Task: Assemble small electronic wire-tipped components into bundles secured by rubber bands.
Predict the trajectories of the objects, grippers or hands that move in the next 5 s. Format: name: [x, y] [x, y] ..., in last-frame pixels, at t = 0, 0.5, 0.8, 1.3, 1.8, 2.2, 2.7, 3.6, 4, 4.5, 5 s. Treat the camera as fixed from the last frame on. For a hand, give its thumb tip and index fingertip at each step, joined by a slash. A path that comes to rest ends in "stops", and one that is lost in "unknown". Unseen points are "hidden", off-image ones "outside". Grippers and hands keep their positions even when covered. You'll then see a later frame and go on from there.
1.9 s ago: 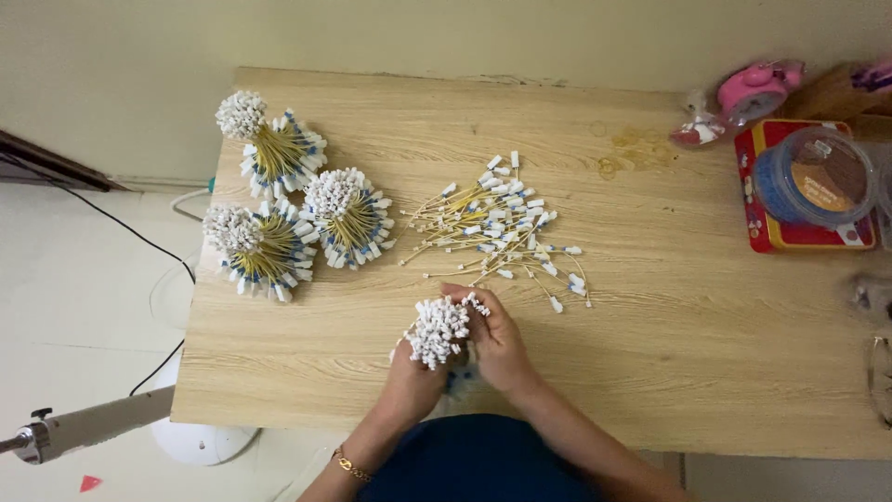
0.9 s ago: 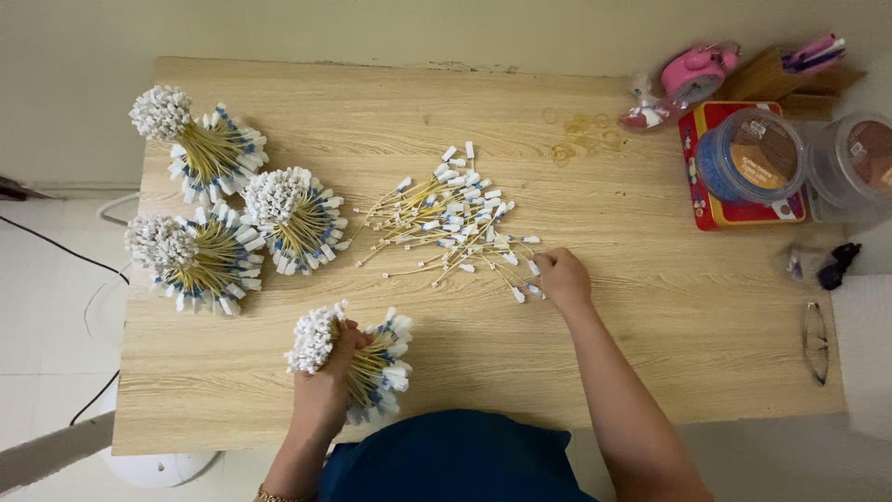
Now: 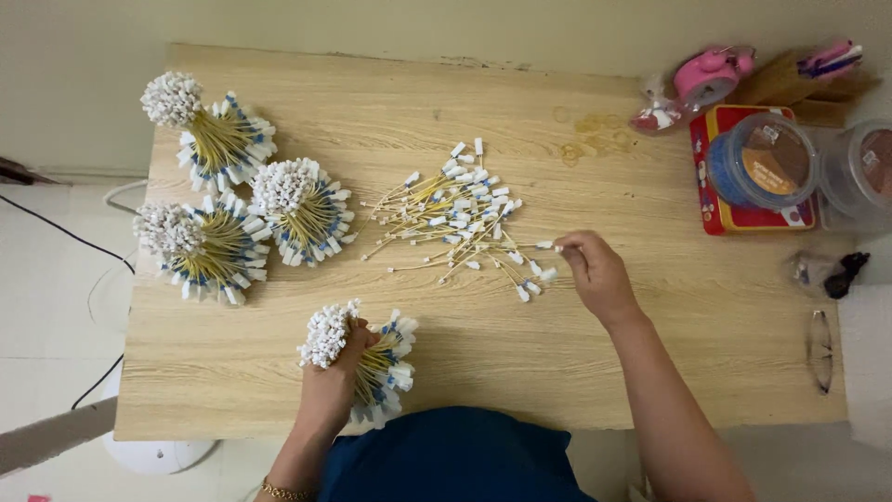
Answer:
large bundle of yellow wires with white connectors: [360, 357] [358, 358] [360, 358] [367, 349] [359, 357] [360, 360] [359, 349] [383, 357] [378, 361] [360, 365] [361, 360]
left hand: [362, 335]/[368, 331] [361, 336]/[366, 329] [363, 335]/[368, 327] [371, 330]/[379, 321] [359, 334]/[366, 326] [361, 337]/[368, 330] [366, 322]/[374, 320] [390, 326]/[397, 319] [389, 341]/[390, 325] [371, 339]/[375, 334] [370, 339]/[375, 331]
right hand: [564, 250]/[559, 245] [482, 256]/[485, 245] [500, 248]/[499, 248] [471, 253]/[479, 214] [447, 235]/[441, 236] [472, 218]/[459, 224] [466, 279]/[458, 289] [456, 327]/[447, 324] [466, 310]/[460, 311] [449, 293]/[459, 294] [416, 287]/[426, 288]

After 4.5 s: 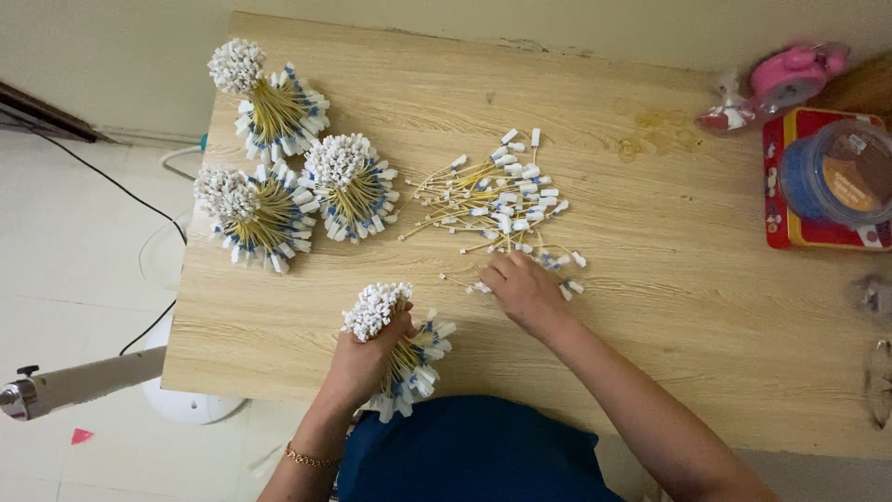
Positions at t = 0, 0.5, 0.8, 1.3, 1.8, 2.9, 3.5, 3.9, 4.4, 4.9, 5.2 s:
large bundle of yellow wires with white connectors: [397, 343] [399, 338] [404, 339] [403, 344] [419, 331] [418, 346] [387, 333] [389, 335] [387, 339] stops
left hand: [410, 318]/[413, 314] [410, 318]/[414, 311] [416, 317]/[420, 308] [411, 322]/[418, 311] [433, 322]/[436, 318] [456, 308]/[456, 310] [384, 298]/[389, 289] [386, 302]/[394, 295] [387, 304]/[394, 307] [388, 312]/[400, 316] [389, 311]/[398, 308]
right hand: [486, 279]/[496, 282] [451, 271]/[461, 273] [457, 275]/[466, 273] [465, 271]/[467, 287] [478, 281]/[464, 275] [409, 350]/[395, 282] [536, 272]/[543, 271] [565, 261]/[553, 250] [543, 277]/[528, 283] [495, 301]/[495, 312] [477, 275]/[515, 267]

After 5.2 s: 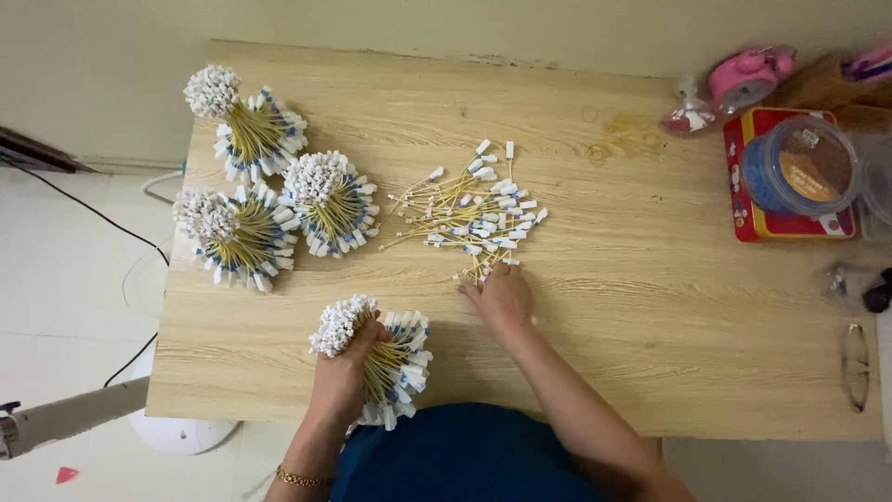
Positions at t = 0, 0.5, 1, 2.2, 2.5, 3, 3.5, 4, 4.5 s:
large bundle of yellow wires with white connectors: [372, 354] [377, 355] [381, 354] [409, 348] [397, 342] [401, 337] [400, 346] [393, 350] [384, 351]
left hand: [372, 323]/[381, 319] [375, 327]/[390, 341] [378, 324]/[394, 340] [432, 336]/[427, 335] [413, 330]/[415, 334] [427, 328]/[424, 313] [422, 333]/[418, 318] [417, 329]/[416, 309] [387, 322]/[404, 334]
right hand: [460, 285]/[497, 276] [496, 258]/[492, 268] [502, 272]/[489, 276] [453, 315]/[445, 310] [471, 295]/[459, 311] [465, 305]/[457, 308] [445, 296]/[440, 302] [414, 333]/[416, 286] [491, 260]/[486, 263]

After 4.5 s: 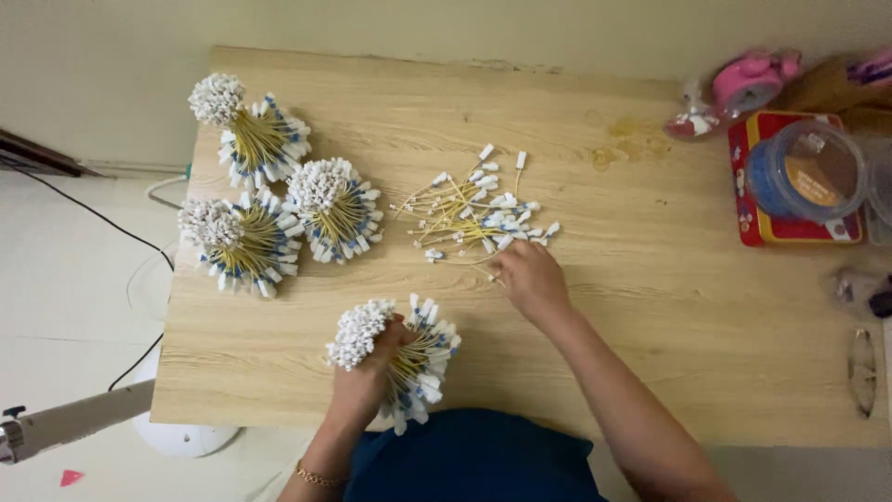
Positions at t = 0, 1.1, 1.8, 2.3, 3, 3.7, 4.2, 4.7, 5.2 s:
large bundle of yellow wires with white connectors: [393, 357] [378, 355] [373, 350] [370, 348] [378, 344] [392, 342] [401, 340] [407, 346] [405, 331]
left hand: [396, 328]/[413, 340] [379, 332]/[382, 321] [374, 325]/[378, 317] [367, 324]/[375, 314] [378, 319]/[382, 311] [400, 318]/[407, 310] [403, 317]/[404, 294] [417, 321]/[424, 322] [428, 320]/[427, 304]
right hand: [500, 264]/[494, 266] [485, 206]/[480, 203] [427, 242]/[442, 236] [420, 165]/[430, 188] [477, 144]/[477, 149] [482, 265]/[464, 261] [470, 299]/[476, 305] [485, 303]/[468, 303] [468, 274]/[445, 269]

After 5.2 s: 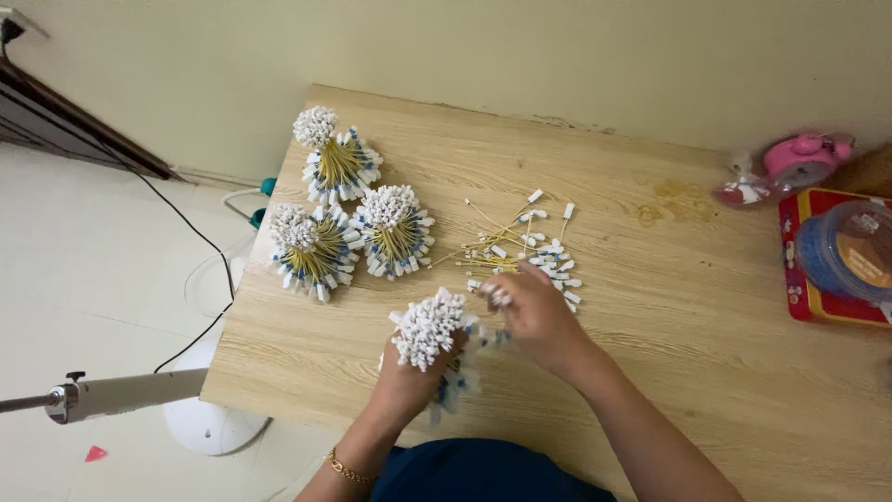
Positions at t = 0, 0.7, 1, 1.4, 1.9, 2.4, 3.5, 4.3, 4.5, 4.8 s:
large bundle of yellow wires with white connectors: [436, 347] [447, 354] [443, 348] [443, 380] [387, 328] [371, 332] [404, 394] [427, 365] [420, 371] [416, 373]
left hand: [459, 339]/[459, 324] [467, 348]/[462, 298] [453, 337]/[456, 317] [466, 343]/[464, 301] [353, 282]/[368, 282] [313, 289]/[321, 288] [394, 356]/[401, 358] [430, 336]/[433, 344] [427, 341]/[432, 341] [428, 338]/[430, 366]
right hand: [502, 302]/[481, 294] [470, 343]/[458, 289] [473, 347]/[472, 290] [400, 363]/[393, 320] [522, 243]/[491, 218] [439, 312]/[431, 274] [510, 313]/[521, 312] [513, 331]/[509, 300] [509, 330]/[505, 304] [520, 322]/[520, 302]

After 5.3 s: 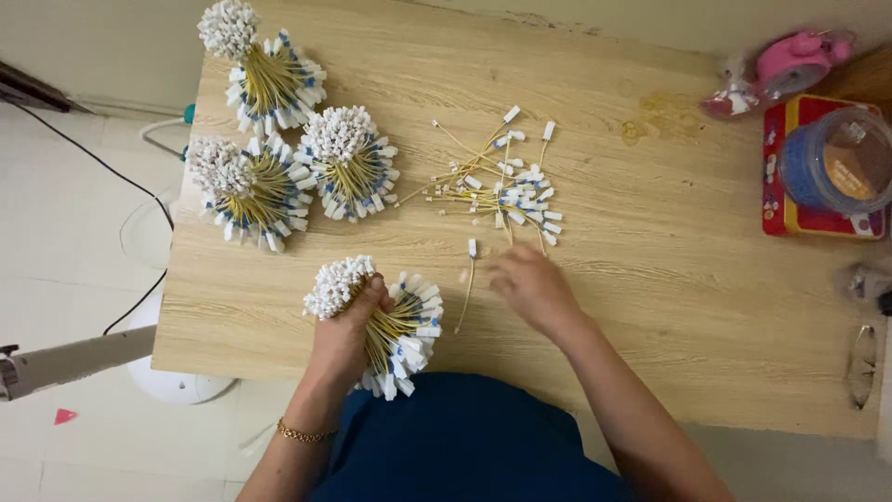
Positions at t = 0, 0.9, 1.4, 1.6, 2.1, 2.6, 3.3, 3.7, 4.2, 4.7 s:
small bunch of yellow wires with white connectors: hidden [531, 218] [519, 242] [536, 240] [554, 227] [548, 214] [576, 183] [536, 224] [523, 215] [526, 197]
right hand: [496, 283]/[491, 271] [519, 225]/[523, 218] [510, 237]/[515, 234] [517, 226]/[526, 217] [542, 206]/[538, 208] [515, 214]/[514, 206] [570, 152]/[559, 161] [500, 226]/[518, 233] [491, 211]/[489, 204] [523, 184]/[528, 171]

